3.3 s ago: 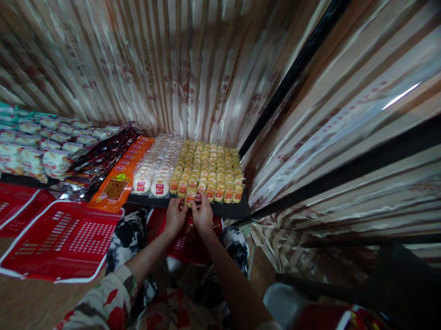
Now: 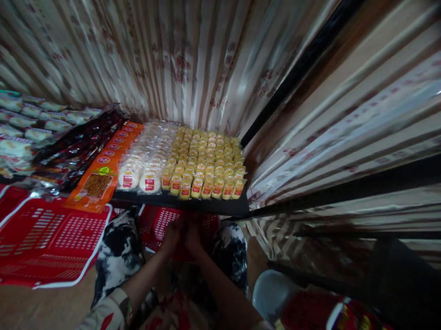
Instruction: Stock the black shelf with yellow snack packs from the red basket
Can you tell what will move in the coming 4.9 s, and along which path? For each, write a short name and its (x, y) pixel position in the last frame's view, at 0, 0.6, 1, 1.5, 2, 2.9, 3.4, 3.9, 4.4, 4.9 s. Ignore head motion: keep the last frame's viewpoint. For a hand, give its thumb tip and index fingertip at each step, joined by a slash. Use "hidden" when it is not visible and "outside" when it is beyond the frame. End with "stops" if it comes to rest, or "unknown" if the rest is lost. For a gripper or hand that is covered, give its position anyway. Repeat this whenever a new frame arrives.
yellow snack pack with red label: hidden (201, 224) (225, 212) (241, 204) (240, 198) (239, 197) (239, 197) (239, 197) (239, 197) (243, 199)
left hand: (180, 222)/(182, 226) (193, 231)/(198, 224) (218, 217)/(221, 209) (234, 208)/(238, 200) (236, 205)/(237, 196) (229, 210)/(234, 203) (191, 230)/(194, 232) unknown
right hand: (183, 224)/(180, 221) (203, 231)/(207, 218) (226, 220)/(231, 207) (238, 210)/(248, 199) (238, 205)/(247, 194) (236, 203)/(248, 192) (216, 227)/(211, 219) (197, 222)/(192, 220) (235, 204)/(250, 195) (237, 205)/(252, 196)

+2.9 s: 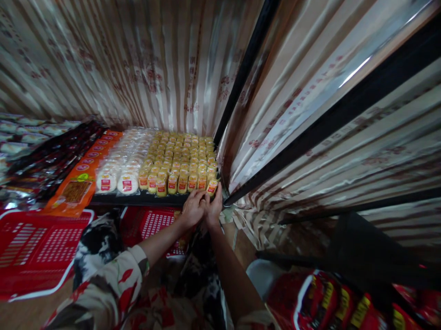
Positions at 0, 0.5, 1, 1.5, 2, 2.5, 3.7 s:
yellow snack pack with red label: (212, 188) (212, 187) (212, 187) (212, 187) (214, 188) (212, 180) (212, 175)
yellow snack pack with red label: hidden hidden hidden hidden hidden (195, 194) (185, 195)
left hand: (202, 200)/(207, 193) (172, 224)/(175, 226) unknown
right hand: (209, 193)/(219, 182) (191, 216)/(188, 210) (176, 216)/(172, 215) (206, 193)/(219, 184) (208, 194)/(222, 185) (209, 198)/(217, 186) (217, 172)/(219, 168)

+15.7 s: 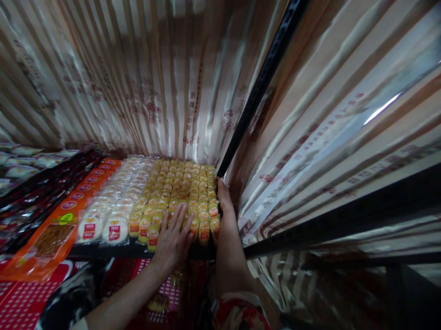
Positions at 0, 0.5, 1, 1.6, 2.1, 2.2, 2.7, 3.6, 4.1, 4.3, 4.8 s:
left hand: (193, 233)/(194, 214) (195, 238)/(196, 219) (196, 239)/(200, 220) (189, 245)/(192, 225) (151, 252)/(150, 233) (152, 250)/(151, 232) (154, 245)/(151, 229) (152, 253)/(154, 240) (150, 257)/(152, 241) (150, 258)/(152, 242) (151, 261)/(152, 245)

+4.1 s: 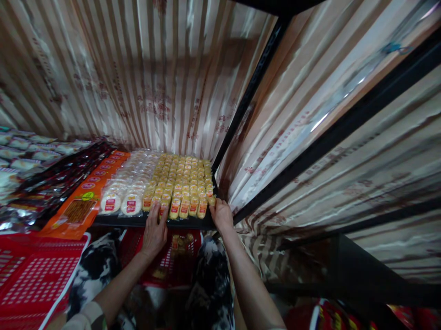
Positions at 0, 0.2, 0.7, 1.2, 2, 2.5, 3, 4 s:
left hand: (163, 223)/(168, 207) (163, 223)/(168, 207) (164, 226)/(168, 209) (172, 235)/(182, 220) (200, 227)/(206, 214) (198, 225)/(205, 212) (204, 222)/(209, 211) (201, 220)/(206, 212)

